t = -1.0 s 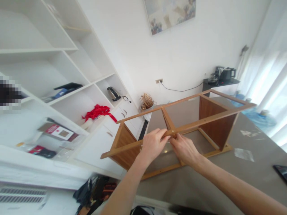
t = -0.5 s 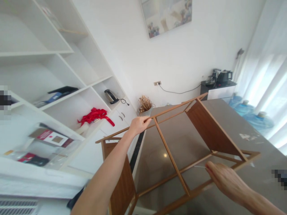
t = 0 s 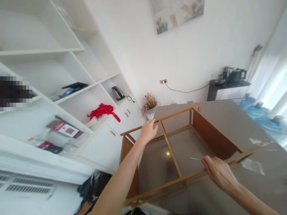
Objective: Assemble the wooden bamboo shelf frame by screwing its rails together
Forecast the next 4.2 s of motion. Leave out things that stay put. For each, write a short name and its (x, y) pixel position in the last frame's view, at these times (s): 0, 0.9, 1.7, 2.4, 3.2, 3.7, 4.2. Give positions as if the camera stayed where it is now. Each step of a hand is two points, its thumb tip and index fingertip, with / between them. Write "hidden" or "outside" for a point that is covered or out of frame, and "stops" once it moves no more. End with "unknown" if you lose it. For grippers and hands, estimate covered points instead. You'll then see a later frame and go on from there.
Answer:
bamboo shelf frame: (172, 153) (173, 158) (167, 137) (166, 139) (163, 140) (158, 141) (158, 141)
small metal hex key: (196, 159) (179, 119) (200, 119) (226, 120) (219, 140) (217, 147) (220, 149)
left hand: (160, 128)/(159, 123) (149, 145)/(145, 145) (188, 159)/(185, 155) (166, 145)/(166, 141) (221, 142)/(221, 142) (211, 150)/(213, 148) (215, 152)/(212, 156)
right hand: (204, 163)/(206, 166) (187, 120)/(189, 120) (181, 99)/(181, 103) (236, 124)/(233, 128) (231, 142)/(236, 148) (226, 148)/(230, 153) (224, 149)/(227, 155)

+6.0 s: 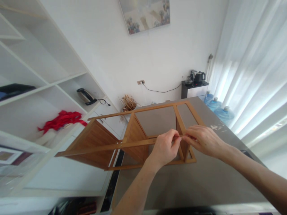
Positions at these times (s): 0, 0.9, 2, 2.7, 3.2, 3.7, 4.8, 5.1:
bamboo shelf frame: (135, 141) (135, 141) (137, 141) (140, 142) (139, 145) (139, 145) (147, 136) (147, 134)
small metal hex key: (181, 137) (180, 135) (183, 134) (185, 129) (187, 132) (192, 131) (208, 121) hidden
left hand: (180, 139)/(180, 139) (178, 136)/(178, 137) (179, 136)/(182, 136) (184, 131)/(186, 136) (185, 135)/(187, 136) (193, 137)/(193, 134) (176, 139)/(173, 139) (148, 156)/(155, 153)
right hand: (184, 137)/(193, 142) (183, 136)/(191, 141) (188, 134)/(190, 138) (196, 135)/(192, 138) (200, 132)/(196, 137) (197, 124)/(197, 130) (212, 125)/(210, 127) (199, 127)/(193, 124)

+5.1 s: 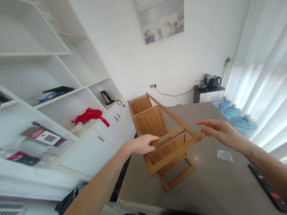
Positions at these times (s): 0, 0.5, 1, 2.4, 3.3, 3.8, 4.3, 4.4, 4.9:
bamboo shelf frame: (155, 130) (144, 133) (128, 139) (118, 136) (109, 141) (117, 142) (133, 139) (134, 138) (133, 136)
left hand: (154, 149)/(161, 148) (176, 156)/(168, 159) (150, 176)/(143, 172) (141, 174)/(137, 169) (144, 169)/(142, 163) (150, 181)/(151, 169) (138, 142)/(133, 150) (139, 142)/(134, 150) (139, 141)/(136, 150)
right hand: (202, 128)/(197, 125) (177, 134)/(176, 136) (154, 145)/(156, 149) (150, 148)/(151, 154) (146, 149)/(153, 153) (167, 147)/(175, 152) (183, 137)/(191, 139) (185, 135)/(193, 137) (186, 134)/(196, 138)

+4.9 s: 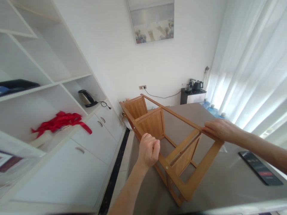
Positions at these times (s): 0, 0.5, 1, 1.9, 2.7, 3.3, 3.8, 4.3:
bamboo shelf frame: (156, 134) (156, 135) (155, 138) (153, 140) (155, 138) stops
left hand: (157, 141)/(155, 152) (158, 142)/(157, 153) (169, 144)/(169, 155) (196, 154)/(187, 159) (191, 153)/(186, 159) (191, 152)/(186, 158) (191, 152)/(186, 158) (192, 153)/(186, 158)
right hand: (203, 128)/(211, 132) (203, 128)/(212, 133) (206, 125)/(213, 129) (208, 116)/(215, 120) (212, 115)/(208, 116) (209, 116)/(209, 118) (209, 116)/(209, 118) (209, 116)/(210, 116)

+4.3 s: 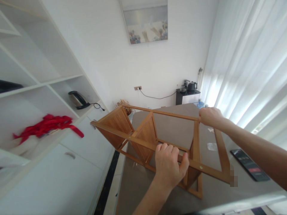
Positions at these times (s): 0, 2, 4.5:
bamboo shelf frame: (147, 140) (150, 153) (149, 153)
left hand: (184, 156)/(178, 160) (197, 165)/(192, 163) (193, 165)/(178, 161)

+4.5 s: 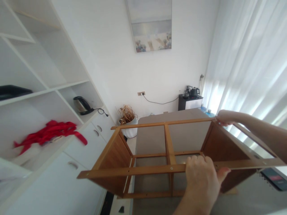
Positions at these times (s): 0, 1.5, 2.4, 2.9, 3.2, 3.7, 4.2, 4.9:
bamboo shelf frame: (170, 160) (197, 143) (197, 151) (196, 150) (195, 149) (194, 150) (193, 149) (191, 151)
left hand: (229, 172)/(209, 168) (205, 166)/(196, 156) (206, 157)/(197, 161) (206, 156)/(197, 162) (205, 157)/(196, 161) (205, 157)/(196, 161) (205, 157)/(196, 161) (242, 158)/(239, 157)
right hand: (218, 117)/(221, 122) (225, 127)/(220, 131) (210, 144)/(207, 148) (210, 143)/(208, 148) (209, 144)/(208, 149) (211, 146)/(210, 149) (207, 145)/(215, 148) (205, 145)/(215, 148)

